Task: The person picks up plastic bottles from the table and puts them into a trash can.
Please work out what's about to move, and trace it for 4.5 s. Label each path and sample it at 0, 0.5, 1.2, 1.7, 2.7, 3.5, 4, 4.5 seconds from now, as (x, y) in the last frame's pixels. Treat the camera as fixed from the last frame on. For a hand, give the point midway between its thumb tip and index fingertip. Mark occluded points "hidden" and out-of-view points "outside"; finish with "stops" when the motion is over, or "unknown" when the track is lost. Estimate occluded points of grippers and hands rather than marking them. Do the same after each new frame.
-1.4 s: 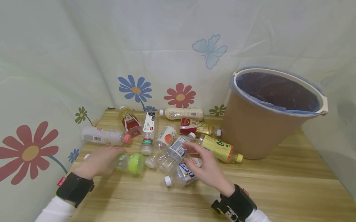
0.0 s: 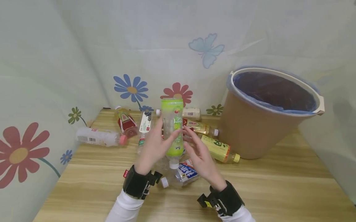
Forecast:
green-label plastic bottle: (173, 129) (182, 132) (189, 132) (196, 127) (257, 57) (259, 70) hidden hidden
left hand: (178, 120) (177, 121) (182, 125) (185, 124) (193, 129) stops
right hand: (188, 134) (192, 131) (195, 131) (201, 124) (258, 57) (262, 72) (261, 77) (243, 86)

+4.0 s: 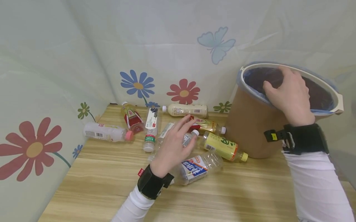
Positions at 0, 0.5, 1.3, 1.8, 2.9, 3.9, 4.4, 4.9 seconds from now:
clear bottle with blue and red label: (195, 169) (195, 169) (195, 169) (195, 169) (198, 169) (195, 155) (192, 137) (194, 131)
left hand: (199, 128) (197, 129) (193, 137) (201, 149) (204, 166) (201, 148) (194, 132) (192, 127)
right hand: (273, 74) (253, 84) (213, 124) (214, 124) (216, 127) (218, 123) (219, 121) (207, 126)

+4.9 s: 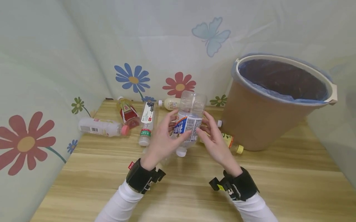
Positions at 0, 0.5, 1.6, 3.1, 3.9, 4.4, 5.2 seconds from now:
clear bottle with blue and red label: (189, 123) (192, 124) (198, 123) (272, 51) hidden hidden hidden
left hand: (188, 121) (188, 118) (188, 120) (194, 120) (192, 122) (190, 130) (185, 139)
right hand: (202, 120) (201, 118) (204, 118) (273, 49) (266, 67) (220, 114) (208, 129)

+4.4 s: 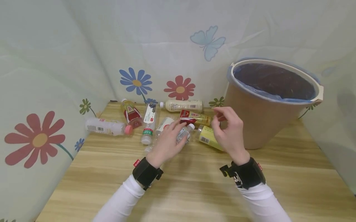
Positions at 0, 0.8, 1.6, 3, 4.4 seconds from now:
clear bottle with blue and yellow label: (182, 136) (180, 139) (180, 140) (190, 129) (199, 130)
left hand: (189, 129) (184, 137) (183, 140) (190, 129) (192, 128)
right hand: (216, 113) (206, 128) (204, 129) (205, 126) (206, 123)

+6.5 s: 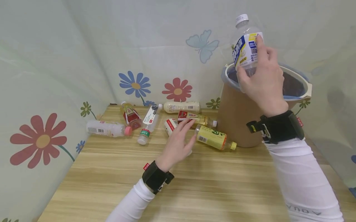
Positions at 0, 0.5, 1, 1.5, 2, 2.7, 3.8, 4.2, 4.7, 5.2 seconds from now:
clear bottle with blue and yellow label: (248, 53) (261, 59) hidden hidden hidden hidden hidden hidden hidden hidden
clear bottle with white peach label: (173, 130) (173, 130) (173, 130) (173, 130) (173, 130) (178, 130) (174, 129) (173, 124) (167, 123) (172, 124)
left hand: (198, 127) (198, 128) (196, 127) (187, 125) (188, 133) (191, 138) (189, 145) (188, 143) (187, 140) (190, 141)
right hand: (249, 53) (264, 55) (253, 66) (221, 108) (206, 121) (206, 121) (202, 123) (198, 124) (194, 127) (195, 126)

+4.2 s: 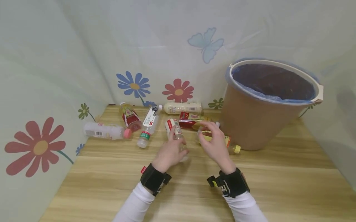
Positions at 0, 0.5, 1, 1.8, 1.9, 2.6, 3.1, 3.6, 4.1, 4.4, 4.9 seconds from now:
clear bottle with white peach label: (176, 136) (173, 134) (176, 133) (176, 129) (177, 129) (172, 136) (175, 136) (187, 126) (193, 125) stops
left hand: (190, 147) (188, 143) (192, 144) (193, 143) (194, 144) (183, 127) (182, 129) (188, 120) (187, 119) (190, 120) (186, 120)
right hand: (201, 127) (197, 130) (198, 129) (200, 127) (200, 128) (200, 126) (200, 127) (198, 123) (198, 121) stops

